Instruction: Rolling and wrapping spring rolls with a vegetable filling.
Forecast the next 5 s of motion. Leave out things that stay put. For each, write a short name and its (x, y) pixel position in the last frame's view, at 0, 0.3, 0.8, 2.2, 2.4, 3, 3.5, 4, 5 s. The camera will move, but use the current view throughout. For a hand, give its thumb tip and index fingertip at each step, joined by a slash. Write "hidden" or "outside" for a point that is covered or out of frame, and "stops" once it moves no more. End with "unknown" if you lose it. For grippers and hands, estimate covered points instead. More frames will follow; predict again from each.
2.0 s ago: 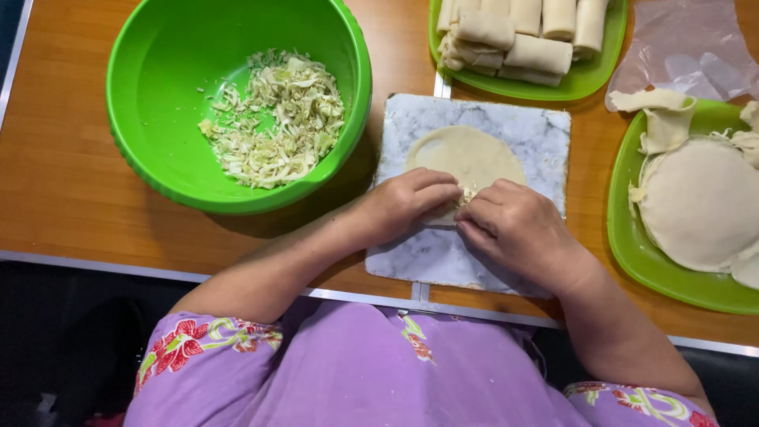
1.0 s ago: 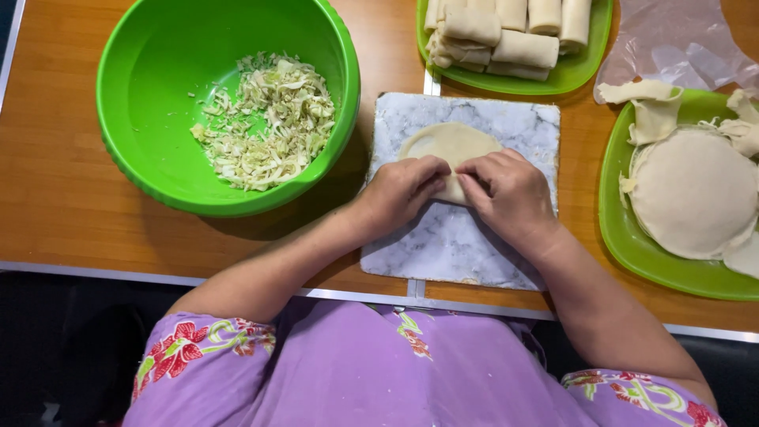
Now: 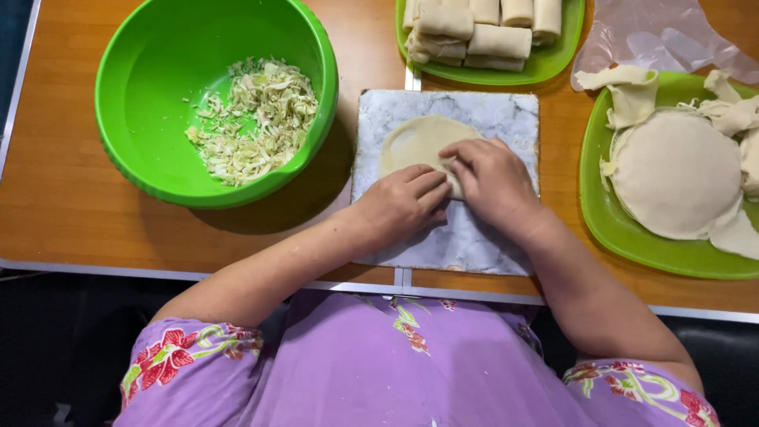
left hand: (439, 220)/(446, 191) (444, 229)/(456, 190) (449, 236)/(451, 193) (450, 218)/(465, 164) (441, 199)/(456, 145) (429, 183)/(445, 134) (426, 172)/(442, 141) (428, 191)/(443, 167) (431, 207)/(442, 196)
right hand: (452, 165)/(447, 156) (478, 194)/(475, 177) (478, 207)/(477, 198) (469, 195)/(470, 194) (460, 201)/(456, 189) (447, 207)/(444, 195) (441, 216)/(433, 200) (443, 220)/(429, 202) (451, 157)/(455, 150)

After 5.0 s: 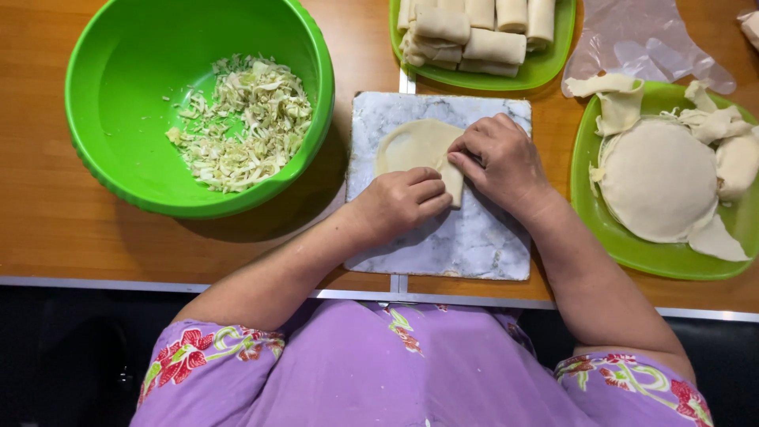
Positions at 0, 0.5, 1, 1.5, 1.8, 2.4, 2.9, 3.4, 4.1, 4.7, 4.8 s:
pale spring roll wrapper with vegetable filling: (425, 161) (425, 161) (427, 161) (422, 161) (422, 157) (413, 161) (421, 166) (429, 175) (443, 167) stops
left hand: (434, 209)/(446, 198) (449, 234)/(452, 197) (440, 234)/(441, 205) (440, 230)/(440, 201) (434, 192)/(435, 179) (373, 100)/(378, 86) (376, 128)/(384, 107) (401, 185)/(387, 164) (430, 191)/(432, 181) (444, 221)/(436, 202) (443, 224)/(437, 202)
right hand: (453, 159)/(458, 151) (462, 147)/(462, 139) (453, 187)/(459, 174) (451, 191)/(452, 180) (449, 190)/(455, 179) (417, 143)/(411, 134) (394, 142)/(388, 135) (418, 147)/(412, 140) (446, 156)/(443, 149) (451, 166)/(444, 158) (458, 164)/(444, 159)

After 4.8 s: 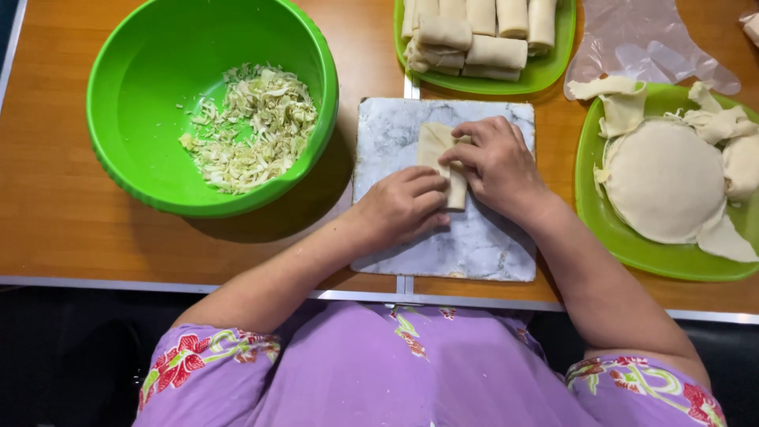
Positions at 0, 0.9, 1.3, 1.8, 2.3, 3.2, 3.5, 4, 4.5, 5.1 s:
left hand: (446, 223)/(440, 202) (441, 214)/(440, 195) (443, 224)/(446, 197) (444, 215)/(445, 187) (434, 182)/(434, 163) (433, 133)/(427, 124) (439, 143)/(438, 111) (431, 123)/(430, 105) (431, 123)/(426, 95) (440, 152)/(440, 143)
right hand: (460, 166)/(447, 161) (463, 178)/(458, 173) (463, 180)/(450, 166) (459, 169)/(448, 156) (459, 172)/(452, 159) (462, 140)/(467, 134) (466, 135)/(471, 127) (476, 132)/(474, 123) (455, 160)/(450, 156) (467, 154)/(461, 149)

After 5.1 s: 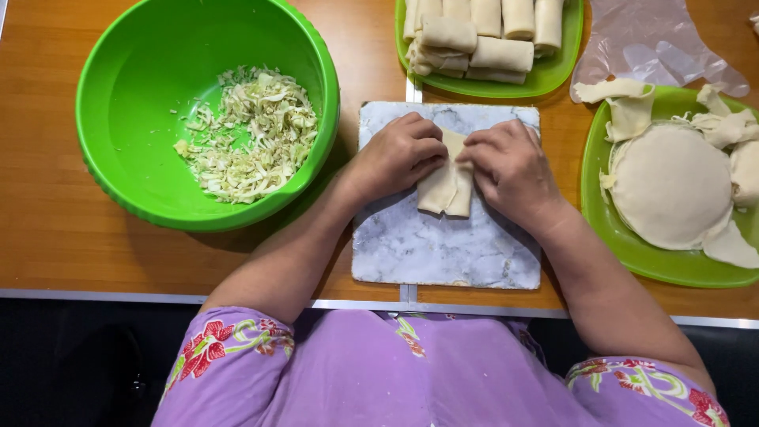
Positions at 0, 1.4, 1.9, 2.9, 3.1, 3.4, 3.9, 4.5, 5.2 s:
pale spring roll wrapper with vegetable filling: (446, 176) (444, 181) (437, 176) (441, 162) (440, 161) (441, 160) (443, 159) (446, 166) (440, 169)
left hand: (441, 164)/(442, 154) (445, 159)/(448, 151) (421, 226)/(437, 173) (427, 172)/(434, 156) (428, 165)/(435, 147) (426, 157)/(429, 147) (430, 177)/(438, 160) (426, 176)/(428, 163) (430, 144)/(424, 131)
right hand: (471, 167)/(464, 161) (456, 192)/(456, 185) (451, 229)/(454, 183) (459, 182)/(459, 159) (459, 171)/(461, 159) (460, 163)/(462, 153) (461, 171)/(456, 162) (470, 164)/(467, 155) (469, 157)/(464, 148)

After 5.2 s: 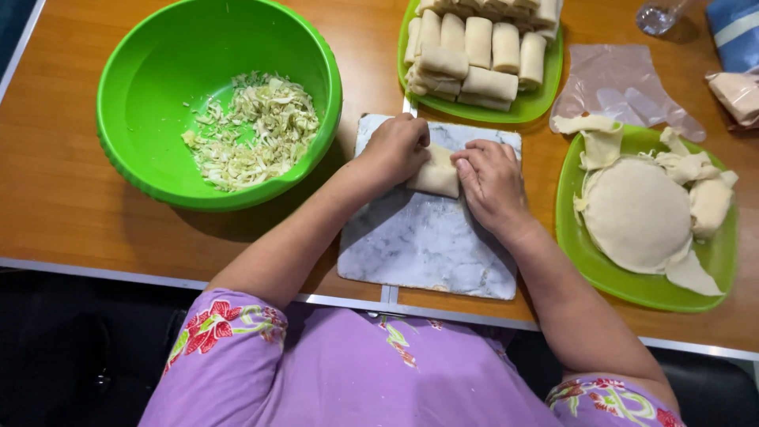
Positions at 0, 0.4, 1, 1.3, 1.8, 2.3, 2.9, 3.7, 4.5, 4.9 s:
pale spring roll wrapper with vegetable filling: (435, 173) (444, 174) (446, 167) (445, 169) (442, 167) (444, 161) (443, 162) (427, 188) (431, 180) (433, 177)
left hand: (426, 155)/(421, 143) (441, 156)/(443, 141) (444, 152)/(448, 128) (444, 142)/(443, 127) (432, 121)/(435, 112) (433, 191)/(438, 174) (424, 178)/(436, 164) (417, 209)/(418, 190) (421, 164)/(420, 148) (421, 198)/(427, 171)
right hand: (461, 163)/(456, 156) (464, 155)/(462, 138) (465, 152)/(465, 145) (465, 155)/(463, 143) (474, 141)/(473, 134) (448, 191)/(447, 173) (449, 187)/(451, 168) (441, 209)/(439, 193) (449, 174)/(449, 161) (448, 195)/(443, 172)

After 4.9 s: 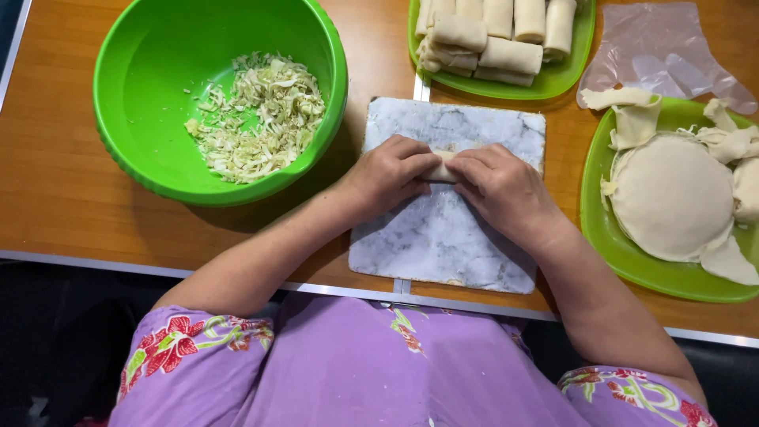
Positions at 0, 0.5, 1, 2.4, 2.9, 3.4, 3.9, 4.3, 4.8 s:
pale spring roll wrapper with vegetable filling: (441, 166) (442, 165) (445, 165) outside outside outside outside outside outside
left hand: (428, 190)/(435, 161) (434, 156)/(431, 142) (426, 174)/(433, 161) (422, 129)/(426, 100) (424, 120)/(426, 94) (418, 120)/(423, 97) (422, 121)/(426, 96) (424, 118)/(429, 92) (412, 128)/(420, 106)
right hand: (457, 187)/(451, 163) (464, 158)/(463, 144) (436, 197)/(447, 129) outside outside outside outside outside outside

